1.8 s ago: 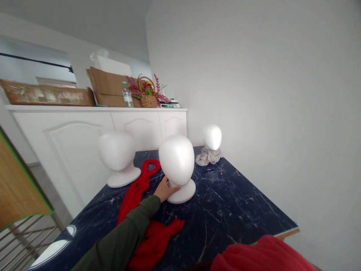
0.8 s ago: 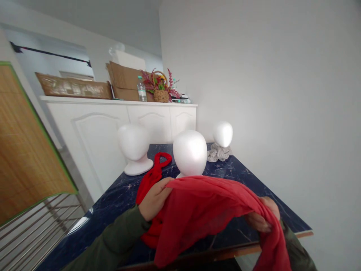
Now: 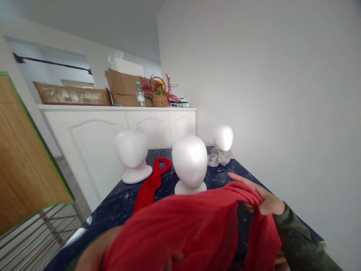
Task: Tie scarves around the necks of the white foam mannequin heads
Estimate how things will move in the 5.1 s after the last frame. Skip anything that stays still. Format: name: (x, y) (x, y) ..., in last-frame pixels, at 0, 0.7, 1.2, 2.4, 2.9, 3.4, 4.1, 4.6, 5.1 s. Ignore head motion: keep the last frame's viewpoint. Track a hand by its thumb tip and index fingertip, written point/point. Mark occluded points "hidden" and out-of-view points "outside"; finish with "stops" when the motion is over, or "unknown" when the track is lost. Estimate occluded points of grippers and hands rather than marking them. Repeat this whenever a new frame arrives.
coral pink scarf: (192, 226) (207, 192) (207, 200) (182, 195) (179, 198) (177, 195) (183, 193) (182, 194) (185, 191)
right hand: (259, 210)/(232, 175) (204, 154)/(203, 156) (207, 188)/(209, 179) (189, 211)/(188, 193) (193, 201)/(193, 203) (185, 203)/(187, 200) (192, 200)/(195, 205) (197, 196)/(201, 187) (197, 192)/(202, 181)

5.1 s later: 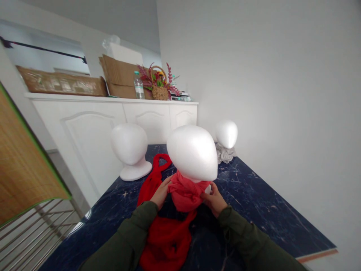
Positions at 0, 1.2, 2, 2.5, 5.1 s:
white foam mannequin head: (192, 158) hidden (249, 151) stops
coral pink scarf: (187, 192) hidden (235, 168) stops
long red scarf: (164, 236) (168, 227) (163, 221) (191, 211) outside
left hand: (175, 180)/(178, 174) (183, 209)/(191, 208) (161, 190)/(162, 181) (189, 211)/(195, 203) outside

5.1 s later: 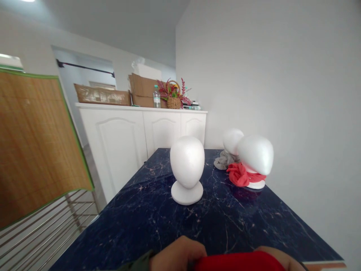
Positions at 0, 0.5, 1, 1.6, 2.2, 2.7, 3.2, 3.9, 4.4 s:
long red scarf: (237, 263) (215, 192) (206, 190) (207, 206) (208, 196) (205, 196) (184, 203) (181, 202) (180, 195)
left hand: outside (121, 174)/(145, 174) unknown

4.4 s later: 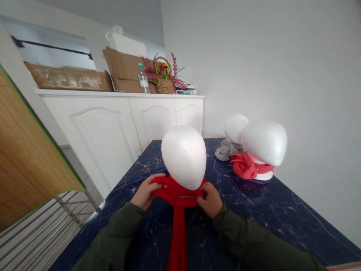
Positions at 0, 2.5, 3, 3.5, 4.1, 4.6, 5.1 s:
long red scarf: (179, 196) (291, 232) (296, 227) stops
left hand: (162, 186)/(164, 177) (186, 202)/(187, 188) (201, 194)/(206, 195) (198, 206)/(203, 194) stops
right hand: (200, 197)/(200, 196) (350, 251)/(353, 259) (187, 196)/(189, 214) unknown

